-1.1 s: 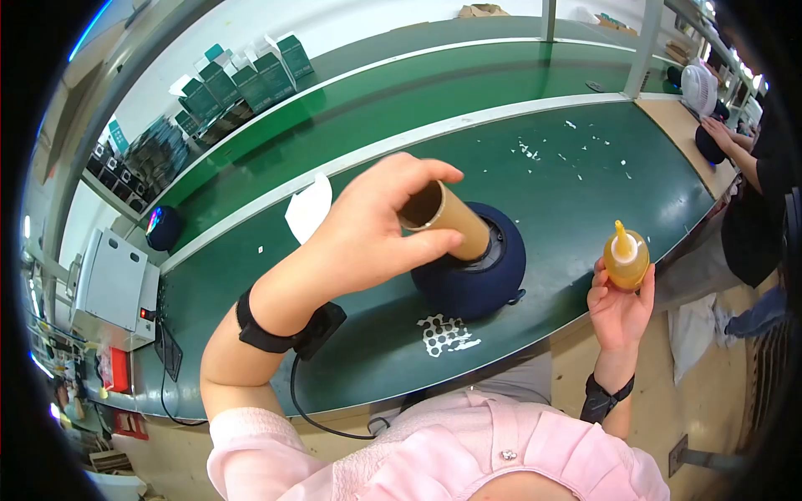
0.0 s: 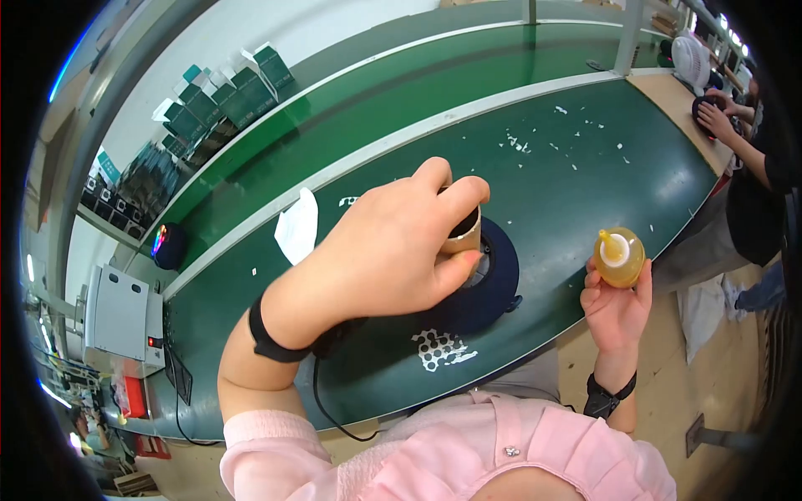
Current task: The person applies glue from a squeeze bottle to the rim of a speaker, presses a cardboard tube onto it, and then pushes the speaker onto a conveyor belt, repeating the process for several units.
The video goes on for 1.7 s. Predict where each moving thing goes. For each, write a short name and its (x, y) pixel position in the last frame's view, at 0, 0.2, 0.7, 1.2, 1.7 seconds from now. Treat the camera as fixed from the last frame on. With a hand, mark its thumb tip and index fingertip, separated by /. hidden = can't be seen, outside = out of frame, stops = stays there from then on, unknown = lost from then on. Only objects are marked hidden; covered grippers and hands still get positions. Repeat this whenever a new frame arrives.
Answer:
brown cardboard tube: (461, 233) (468, 226) (453, 244) (350, 253) (251, 304)
yellow glue squeeze bottle: (618, 257) (623, 261) (620, 255) (618, 259) (595, 253)
left hand: (451, 251)/(472, 197) (466, 252)/(484, 200) (466, 261)/(468, 209) (340, 271)/(313, 196) (227, 293)/(214, 286)
right hand: (649, 261)/(612, 237) (651, 266)/(616, 241) (650, 259)/(613, 237) (646, 269)/(616, 244) (633, 257)/(606, 229)

